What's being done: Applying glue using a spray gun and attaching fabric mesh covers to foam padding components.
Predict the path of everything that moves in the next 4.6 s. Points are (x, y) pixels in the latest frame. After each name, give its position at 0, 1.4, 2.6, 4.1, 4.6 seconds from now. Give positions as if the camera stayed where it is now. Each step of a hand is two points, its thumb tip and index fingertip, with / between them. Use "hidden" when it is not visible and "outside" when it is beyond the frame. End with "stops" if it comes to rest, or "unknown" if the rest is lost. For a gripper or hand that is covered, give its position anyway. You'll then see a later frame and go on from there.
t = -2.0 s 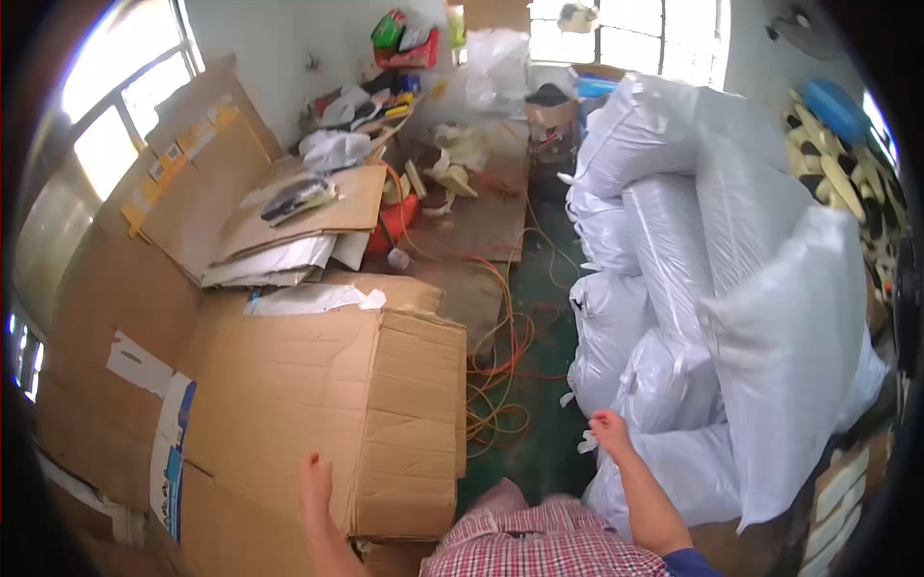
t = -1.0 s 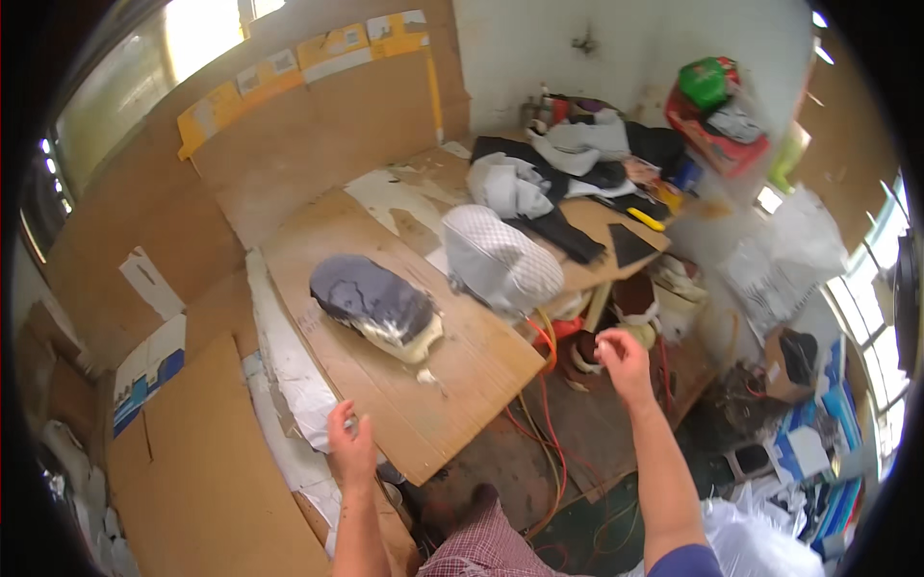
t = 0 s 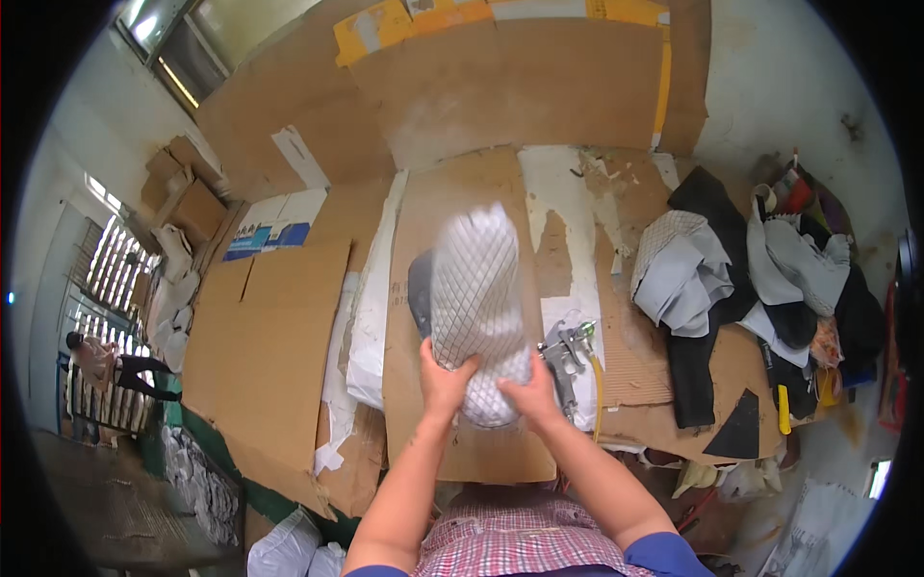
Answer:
metal glue spray gun: (564, 355) (563, 346) (645, 508) (699, 535) (654, 376)
grey quilted mesh cover: (479, 310) (456, 342) (424, 394) (454, 376) (468, 366)
left hand: (477, 359)/(433, 335) (473, 317)/(453, 283) (425, 494)/(419, 483) (484, 417)/(485, 410) (477, 406)/(478, 404)
right hand: (498, 380)/(516, 351) (558, 379)/(569, 342) (611, 552)/(629, 501) outside/(692, 536) (647, 405)/(657, 372)

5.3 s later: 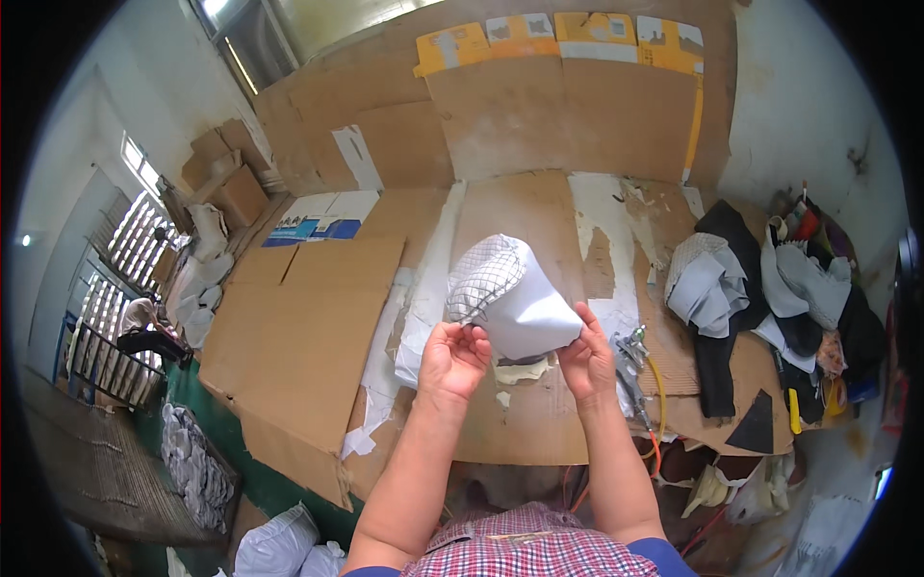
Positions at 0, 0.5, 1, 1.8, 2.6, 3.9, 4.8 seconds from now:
grey quilted mesh cover: (505, 296) (389, 283) (243, 315) (237, 346) (302, 379) stops
grey quilted mesh cover: hidden hidden (393, 350) (309, 370) (527, 335) (516, 322) (518, 329)
left hand: (455, 323)/(457, 326) (314, 277)/(313, 282) (222, 311)/(223, 312) (200, 342)/(210, 337) (479, 321)/(458, 308) (504, 276)/(496, 262) (533, 297)/(513, 268)
right hand: (587, 320)/(580, 303) (511, 255)/(513, 240) (398, 295)/(395, 285) (361, 346)/(372, 357) (548, 283)/(559, 262) (537, 392)/(559, 363) (632, 386)/(636, 351)

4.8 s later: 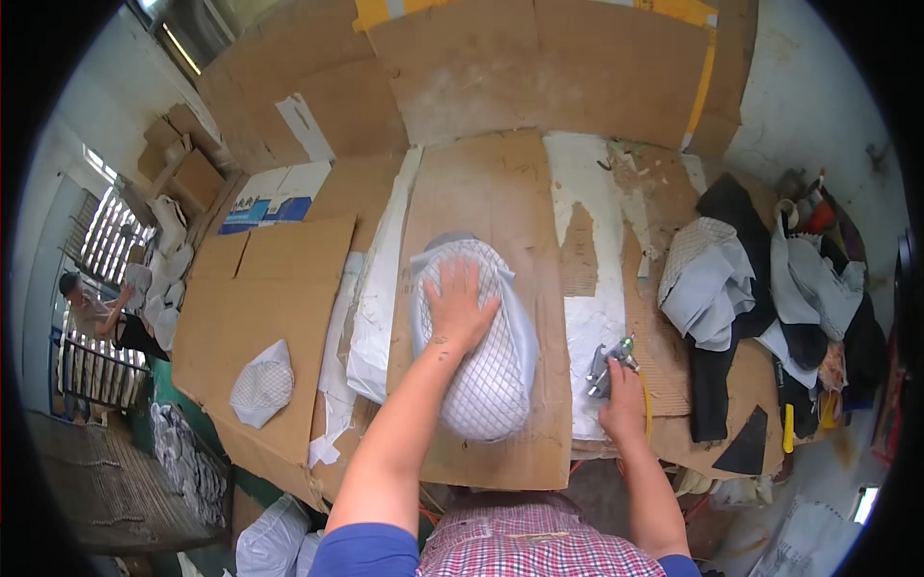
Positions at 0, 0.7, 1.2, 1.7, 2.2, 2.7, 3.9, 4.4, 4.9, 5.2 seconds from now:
metal glue spray gun: (608, 368) (628, 531) outside outside outside (697, 540) outside outside outside outside
grey quilted mesh cover: (476, 342) (466, 348) (466, 348) (466, 348) (466, 348) (468, 328) (282, 296) stops
left hand: (495, 299)/(470, 263) (374, 435)/(363, 422) (361, 460)/(357, 453) (367, 467)/(364, 461) (465, 424)/(460, 412) (462, 399)/(461, 393) (475, 411)/(474, 415) (368, 429)/(369, 425) (359, 411)/(359, 405) (445, 400)/(444, 389)
right hand: (611, 401)/(618, 363) (605, 550)/(630, 503) outside outside outside/(689, 559) (671, 563)/(700, 506) outside/(628, 542) outside/(626, 576) outside outside

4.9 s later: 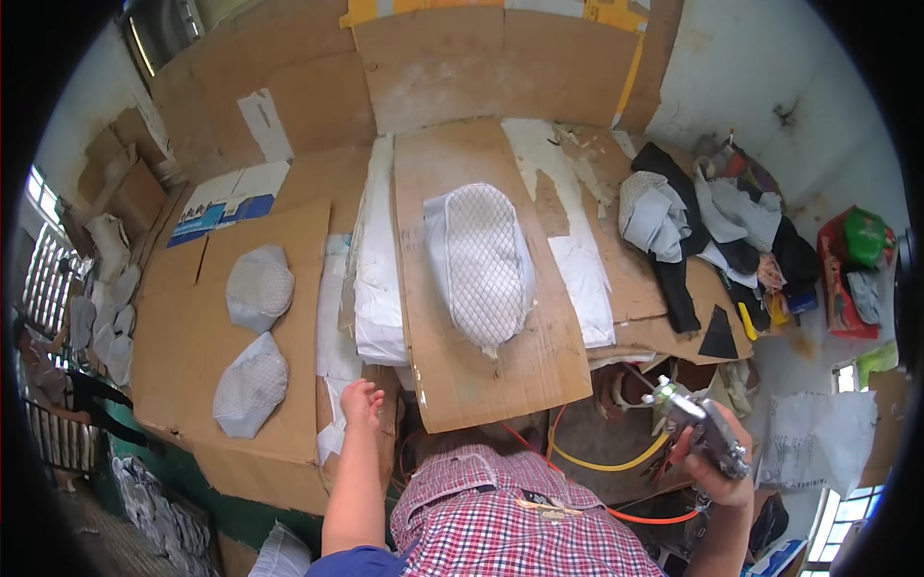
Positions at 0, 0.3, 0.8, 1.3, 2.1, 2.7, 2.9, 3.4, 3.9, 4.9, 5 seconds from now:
metal glue spray gun: (703, 426) (705, 431) (688, 389) (583, 325) (588, 279) stops
grey quilted mesh cover: (479, 264) (479, 264) (471, 251) (178, 282) (180, 318) stops
grey quilted mesh cover: (653, 215) (653, 215) (653, 215) (653, 215) (658, 201) (667, 187) (585, 228) (500, 268) (507, 270) (503, 282) (499, 287)
left hand: (367, 385)/(365, 379) (464, 343)/(457, 337) (438, 297)/(444, 282) (133, 284)/(140, 276) (498, 246)/(491, 239) (648, 239)/(629, 189) (561, 254)/(535, 229) (472, 271)/(429, 276) (474, 236)/(457, 226) (498, 355)/(495, 365) (496, 356)/(477, 361)
right hand: (683, 467)/(694, 412) (692, 467)/(705, 411) (670, 423)/(685, 368) (572, 354)/(578, 309) (641, 228)/(653, 213) (704, 159)/(674, 129) (601, 210)/(569, 185) (521, 334)/(517, 299) (506, 334)/(494, 303) (532, 306)/(534, 274) (562, 312)/(572, 278)

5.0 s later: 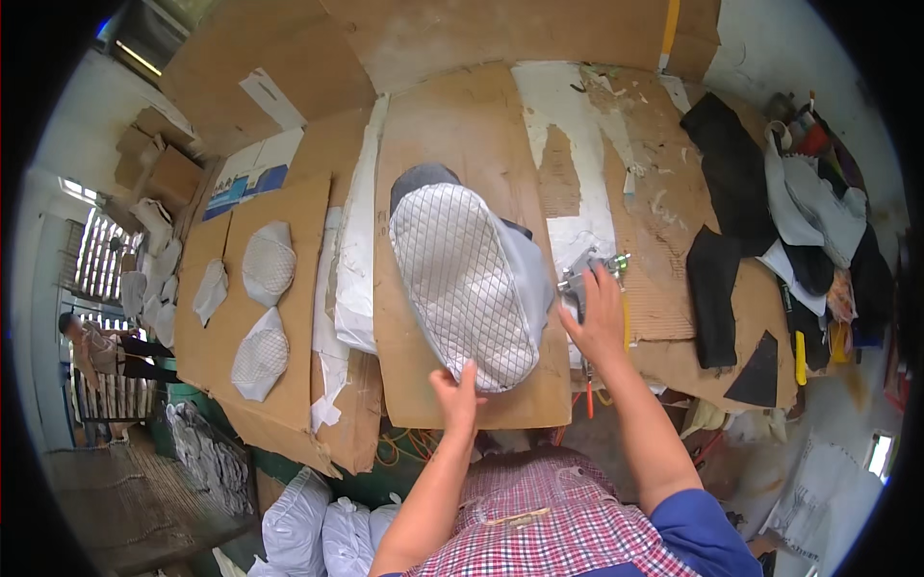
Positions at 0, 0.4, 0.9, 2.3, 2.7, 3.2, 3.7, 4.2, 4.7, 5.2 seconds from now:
metal glue spray gun: (586, 280) (631, 300) (659, 481) outside (670, 572) (710, 517) (671, 278) (613, 287) stops
grey quilted mesh cover: (468, 286) (475, 281) (473, 289) (475, 293) (475, 293) (481, 290) (478, 285) (450, 298) (232, 395) (291, 405)
grey quilted mesh cover: hidden hidden hidden hidden hidden hidden hidden hidden (474, 371) (280, 250)
left hand: (465, 361)/(449, 361) (520, 347)/(497, 305) (518, 366)/(505, 317) (381, 438)/(383, 435) (424, 399)/(422, 392) (482, 364)/(478, 360) (439, 336)/(450, 327) (318, 358)/(324, 344) (211, 429)/(208, 418) (342, 390)/(348, 387)
right hand: (557, 316)/(574, 276) (627, 342)/(636, 287) (629, 510)/(663, 448) outside/(628, 576) outside/(659, 571) (686, 562)/(705, 518) (661, 310)/(681, 267) (533, 337)/(542, 275) (534, 258)/(500, 248) (230, 143)/(255, 135)

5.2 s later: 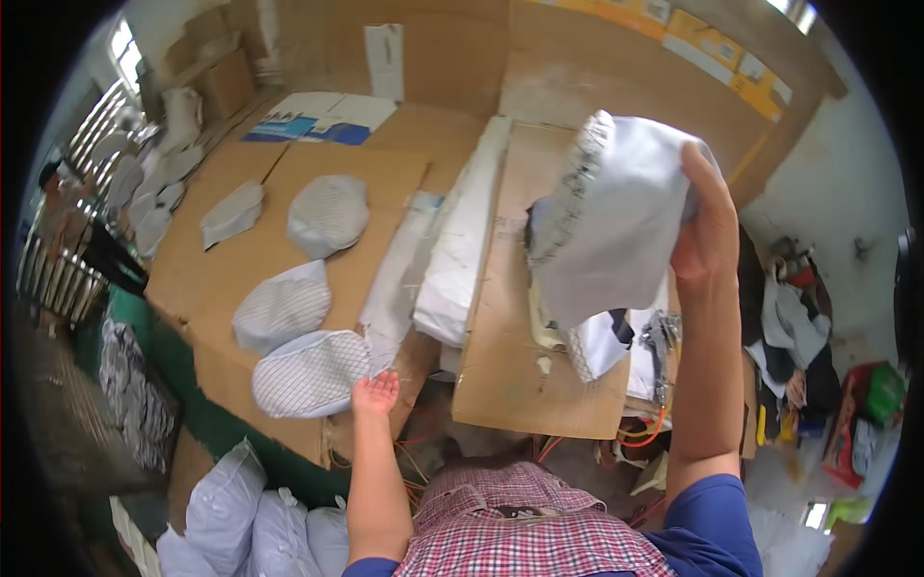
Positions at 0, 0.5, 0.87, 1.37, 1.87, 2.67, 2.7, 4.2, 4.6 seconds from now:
metal glue spray gun: (657, 343) (657, 343) (657, 343) (657, 343) (657, 343) (657, 343) (657, 343) (729, 418) (741, 416)
grey quilted mesh cover: (614, 216) (629, 344) (556, 398) (643, 307) (605, 282) (584, 279) (577, 281) (586, 293) (561, 290)
grey quilted mesh cover: (598, 343) (598, 343) (597, 301) (572, 339) (572, 339) hidden hidden hidden hidden
left hand: (370, 374)/(374, 373) (545, 426)/(522, 369) (477, 432)/(474, 410) (593, 258)/(584, 270) (546, 210)/(542, 224) (536, 228)/(521, 228) (529, 229)/(513, 229) (566, 322)/(562, 303) (552, 346)/(542, 349)
right hand: (688, 147)/(664, 142) (622, 245)/(609, 252) (593, 274)/(590, 255) (618, 222)/(616, 203) (609, 361)/(604, 349) (585, 351)/(588, 344) (584, 348)/(589, 340) (714, 440)/(729, 404) (720, 439)/(735, 402)

